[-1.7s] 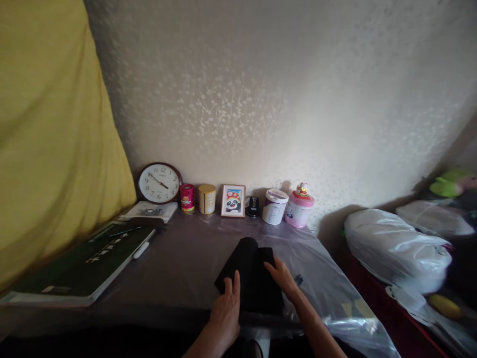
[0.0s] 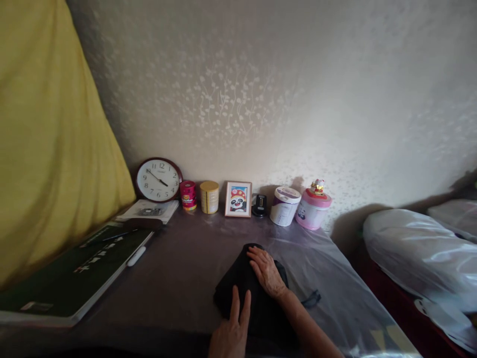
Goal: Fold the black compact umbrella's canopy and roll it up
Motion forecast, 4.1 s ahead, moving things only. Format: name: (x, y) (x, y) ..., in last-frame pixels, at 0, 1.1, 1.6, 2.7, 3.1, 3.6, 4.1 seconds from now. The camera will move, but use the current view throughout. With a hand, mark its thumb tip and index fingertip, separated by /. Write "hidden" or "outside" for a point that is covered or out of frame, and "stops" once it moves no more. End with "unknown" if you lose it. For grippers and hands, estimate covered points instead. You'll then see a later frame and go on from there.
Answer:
left hand: (228, 331)/(249, 293) (229, 337)/(243, 288) (228, 340)/(242, 288) (230, 332)/(231, 301) (234, 326)/(247, 294) (226, 334)/(242, 287) (228, 332)/(240, 288)

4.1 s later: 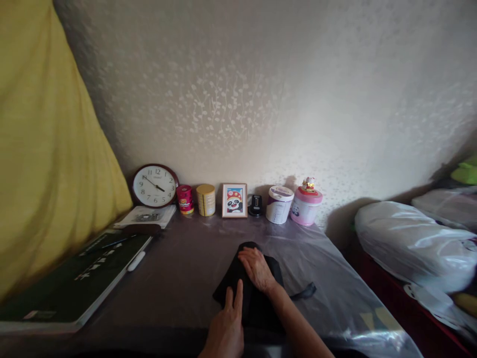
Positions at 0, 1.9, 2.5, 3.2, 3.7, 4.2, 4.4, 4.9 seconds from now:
black compact umbrella: (247, 285) (263, 289) (258, 290) (262, 291) (258, 286) (250, 291) (251, 290) (249, 285)
left hand: (229, 326)/(240, 284) (237, 304)/(229, 281) (242, 320)/(234, 284) (242, 327)/(238, 285) (242, 329)/(243, 287) (240, 333)/(234, 303) (243, 341)/(247, 296) (235, 332)/(248, 292)

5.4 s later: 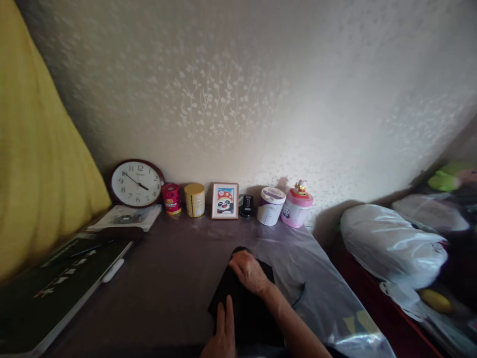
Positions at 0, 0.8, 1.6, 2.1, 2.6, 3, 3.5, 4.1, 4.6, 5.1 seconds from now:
left hand: (219, 340)/(231, 301) (222, 344)/(227, 302) (218, 348)/(226, 303) (223, 343)/(222, 311) (226, 340)/(235, 298) (222, 335)/(233, 297) (221, 329)/(233, 297) (223, 337)/(230, 296) (218, 350)/(229, 297) (219, 347)/(227, 304)
right hand: (232, 263)/(230, 265) (269, 271)/(269, 269) (252, 254)/(248, 257) (234, 261)/(231, 260) (225, 281)/(218, 284) (236, 262)/(229, 263) (229, 270)/(226, 275) (273, 268)/(269, 270) (260, 272)/(258, 273) unknown

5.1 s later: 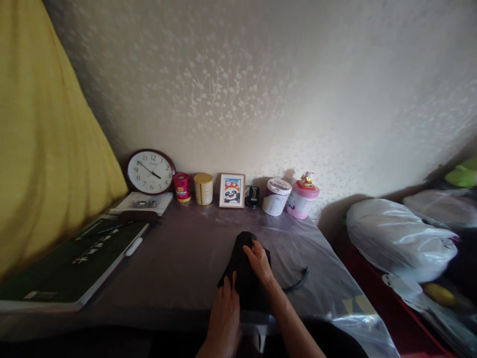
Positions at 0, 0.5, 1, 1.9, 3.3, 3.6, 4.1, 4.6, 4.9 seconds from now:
left hand: (227, 314)/(234, 281) (228, 311)/(227, 286) (230, 311)/(241, 278) (224, 316)/(234, 276) (223, 316)/(234, 278) (225, 310)/(231, 270) (224, 310)/(233, 275) (224, 312)/(228, 277) (224, 310)/(226, 276)

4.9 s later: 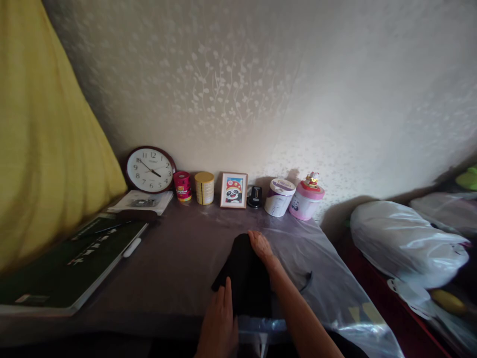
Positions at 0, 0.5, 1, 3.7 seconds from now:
black compact umbrella: (244, 276) (244, 276) (241, 275) (270, 267)
right hand: (251, 236)/(246, 236) (265, 252)/(261, 254) (249, 256)/(252, 246) (279, 253)/(276, 249)

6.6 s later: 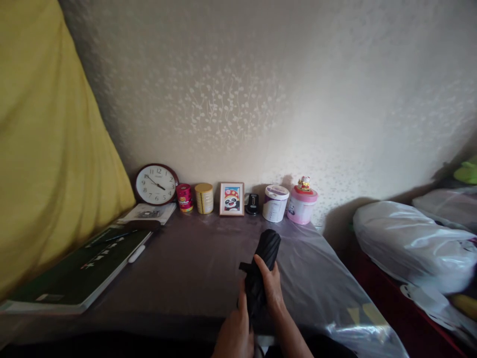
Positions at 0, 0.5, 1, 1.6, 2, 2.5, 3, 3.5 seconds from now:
black compact umbrella: (259, 273) (257, 272) (245, 276) (241, 277) (240, 276) (240, 276) (234, 279) (235, 280)
left hand: (255, 329)/(244, 283) (248, 321)/(242, 279) (239, 311)/(238, 274) (233, 307)/(235, 273) (230, 309)/(240, 278) (228, 313)/(232, 277) (213, 320)/(220, 280) (211, 320)/(221, 278)
right hand: (258, 256)/(260, 255) (255, 257)/(260, 256) (243, 270)/(247, 264) (245, 274)/(242, 274) (247, 271)/(246, 273) (237, 269)/(236, 269) (244, 251)/(241, 252) (233, 267)/(221, 265)

